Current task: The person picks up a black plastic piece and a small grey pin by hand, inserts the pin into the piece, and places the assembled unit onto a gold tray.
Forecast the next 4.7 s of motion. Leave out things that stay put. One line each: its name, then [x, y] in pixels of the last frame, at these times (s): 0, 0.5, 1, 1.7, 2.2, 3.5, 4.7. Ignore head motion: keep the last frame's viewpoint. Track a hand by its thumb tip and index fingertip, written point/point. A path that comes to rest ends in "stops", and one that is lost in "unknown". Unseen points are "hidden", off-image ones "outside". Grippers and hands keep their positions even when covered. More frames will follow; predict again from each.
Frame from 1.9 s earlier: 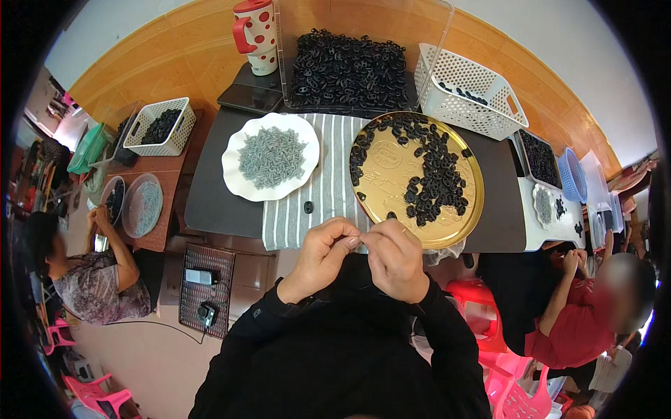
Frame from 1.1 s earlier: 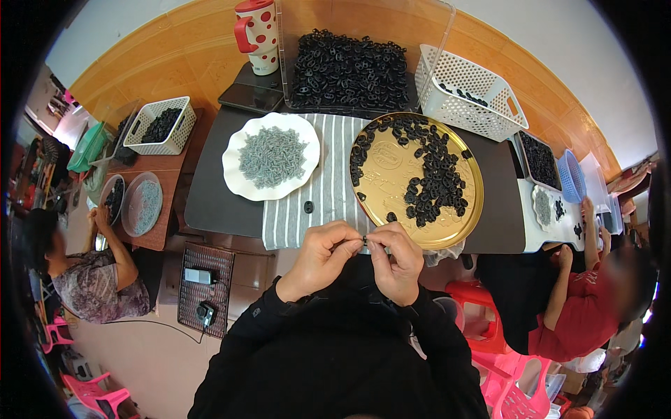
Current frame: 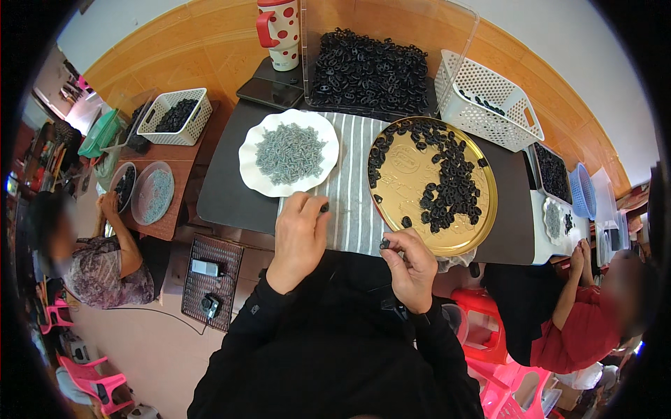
small black plastic insert: [385, 244] [377, 245] [365, 246] [366, 244] [369, 244] [369, 251] [367, 258]
black oval plastic ring: [324, 207] [326, 212] [352, 243] [359, 241] [363, 238] [368, 249] [366, 257]
left hand: [323, 214]/[323, 199] [323, 209]/[326, 203] [350, 232]/[360, 230] [354, 237]/[359, 231] [358, 245]/[363, 229] [360, 257]/[369, 240] [361, 265]/[370, 250]
right hand: [383, 252]/[386, 235] [377, 252]/[377, 236] [368, 251]/[368, 235] [367, 248]/[370, 235] [371, 248]/[375, 234] [371, 258]/[374, 241] [367, 261]/[374, 254]

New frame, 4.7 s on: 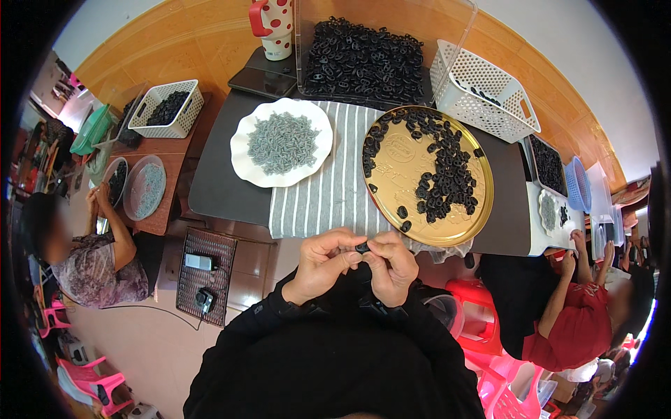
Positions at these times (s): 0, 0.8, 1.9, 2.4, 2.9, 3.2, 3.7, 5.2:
small black plastic insert: [372, 188] [372, 188] [372, 184] [383, 186] [404, 235] [394, 239] [387, 239] [384, 242]
left hand: [356, 256]/[366, 240] [358, 249]/[369, 232] [352, 402]/outside [373, 358]/[403, 378] [341, 198]/[345, 192] [342, 199]/[347, 190] [349, 196]/[350, 193] [371, 232]/[369, 239]
right hand: [362, 251]/[370, 244] [368, 251]/[373, 235] [382, 190]/[376, 182] [395, 188]/[394, 186] [410, 235]/[405, 233] [396, 241]/[390, 230] [391, 238]/[390, 233] [386, 237]/[387, 233]

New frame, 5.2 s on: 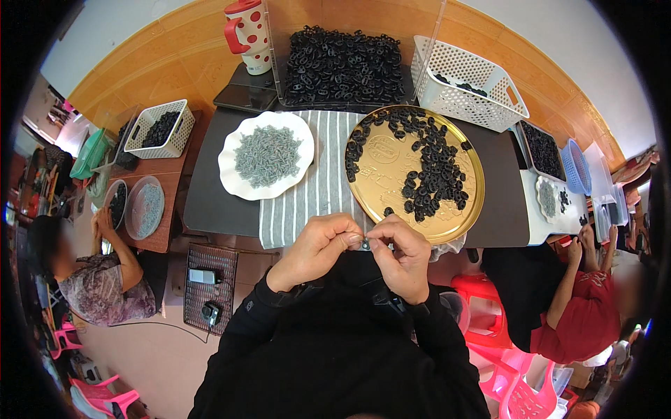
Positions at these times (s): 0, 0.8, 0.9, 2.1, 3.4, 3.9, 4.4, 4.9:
small black plastic insert: [366, 245] [364, 246] [364, 245] [398, 245] [423, 241] [361, 238] stops
black oval plastic ring: [394, 225] [394, 225] [394, 225] [394, 225] [389, 214] [355, 220] stops
left hand: [357, 235]/[356, 243] [359, 237]/[357, 244] [359, 236]/[357, 243] [392, 248]/[395, 249] [381, 213]/[386, 207] [344, 219]/[347, 211] [343, 216]/[349, 208] [349, 220]/[351, 211]
right hand: [373, 239]/[373, 235] [372, 243]/[372, 238] [372, 242]/[372, 237] [392, 253]/[403, 237] [415, 249]/[428, 233] [363, 241]/[370, 227] stops

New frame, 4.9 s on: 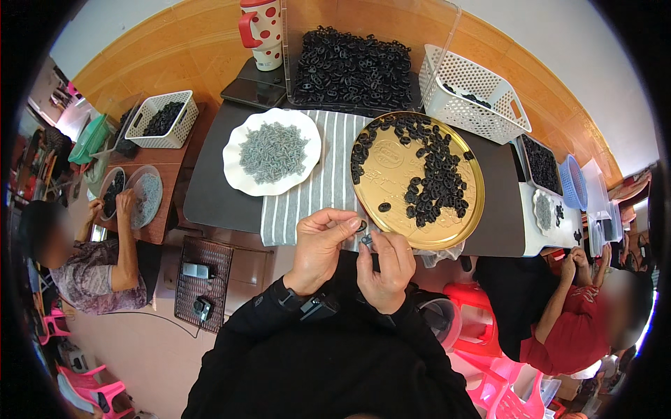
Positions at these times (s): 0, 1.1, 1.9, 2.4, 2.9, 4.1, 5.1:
small black plastic insert: [367, 240] [366, 241] [360, 242] [359, 243] [360, 245] [367, 254] hidden
black oval plastic ring: [362, 225] [365, 234] [359, 240] [358, 241] [360, 244] [366, 254] hidden
left hand: [353, 221]/[354, 213] [360, 241]/[366, 225] [358, 253]/[363, 230] [357, 253]/[361, 232] [356, 254]/[364, 236] [360, 262]/[370, 239] [337, 243]/[341, 230]
right hand: [365, 247]/[374, 232] [375, 242]/[378, 233] [365, 249]/[367, 234] [365, 250]/[367, 237] [364, 251]/[365, 238] [375, 252]/[376, 241] [412, 151]/[411, 144]

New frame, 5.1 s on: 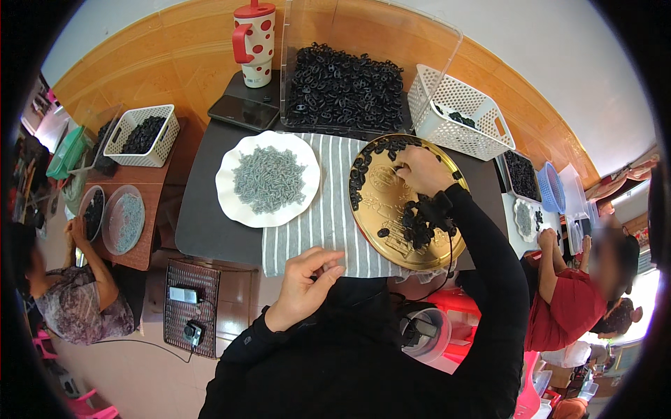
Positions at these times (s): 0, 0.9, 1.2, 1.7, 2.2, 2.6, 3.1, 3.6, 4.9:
small black plastic insert: hidden hidden hidden hidden hidden hidden [344, 257] [337, 260] [359, 266]
small grey pin: hidden hidden hidden hidden [350, 241] [343, 250] [327, 244] [327, 243] [354, 266]
left hand: [340, 269]/[344, 256] [322, 246]/[322, 232] [319, 245]/[319, 232] [326, 232]/[325, 232] [346, 243]/[346, 239] [338, 253]/[339, 249] [320, 249]/[324, 243] [321, 247]/[327, 242] [350, 266]/[355, 254]
right hand: [404, 172]/[402, 165] [410, 214]/[408, 210] [406, 219]/[403, 214] [411, 216]/[407, 211] [405, 220]/[406, 217] [387, 261]/[381, 259] [354, 262]/[357, 260] [342, 261]/[342, 258] [363, 265]/[367, 262]

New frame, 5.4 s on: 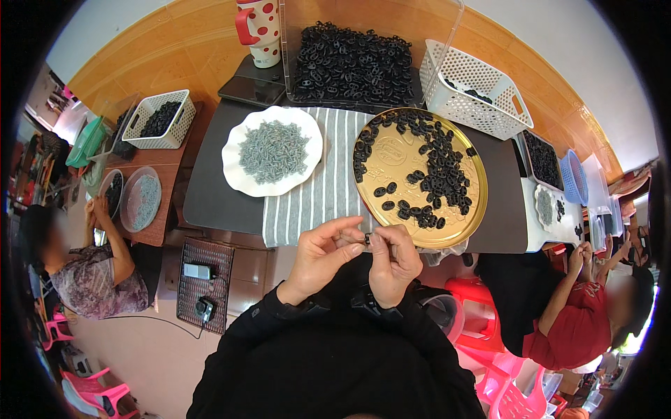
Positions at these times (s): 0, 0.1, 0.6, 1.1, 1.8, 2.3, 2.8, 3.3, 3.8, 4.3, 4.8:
small black plastic insert: [367, 240] [367, 238] [364, 243] [389, 244] [420, 234] [382, 229] [376, 230] [370, 238] stops
black oval plastic ring: [388, 205] [388, 205] [388, 205] [388, 205] [394, 211] [369, 219] [357, 224] [354, 227] [357, 232] [363, 233] [365, 235]
left hand: [359, 243]/[363, 224] [357, 242]/[362, 228] [354, 242]/[360, 242] [374, 231]/[378, 227] [385, 215]/[390, 205] [362, 227]/[364, 218] [354, 227]/[357, 216] [348, 227]/[357, 212] [351, 232]/[357, 220] [356, 241]/[366, 224] [357, 240]/[364, 228]
right hand: [372, 235]/[376, 233] [371, 236]/[376, 231] [367, 248]/[369, 236] [385, 250]/[392, 238] [413, 241]/[426, 229] [378, 238]/[385, 222] [372, 240]/[379, 223] [369, 243]/[378, 231] [366, 246]/[375, 234] stops

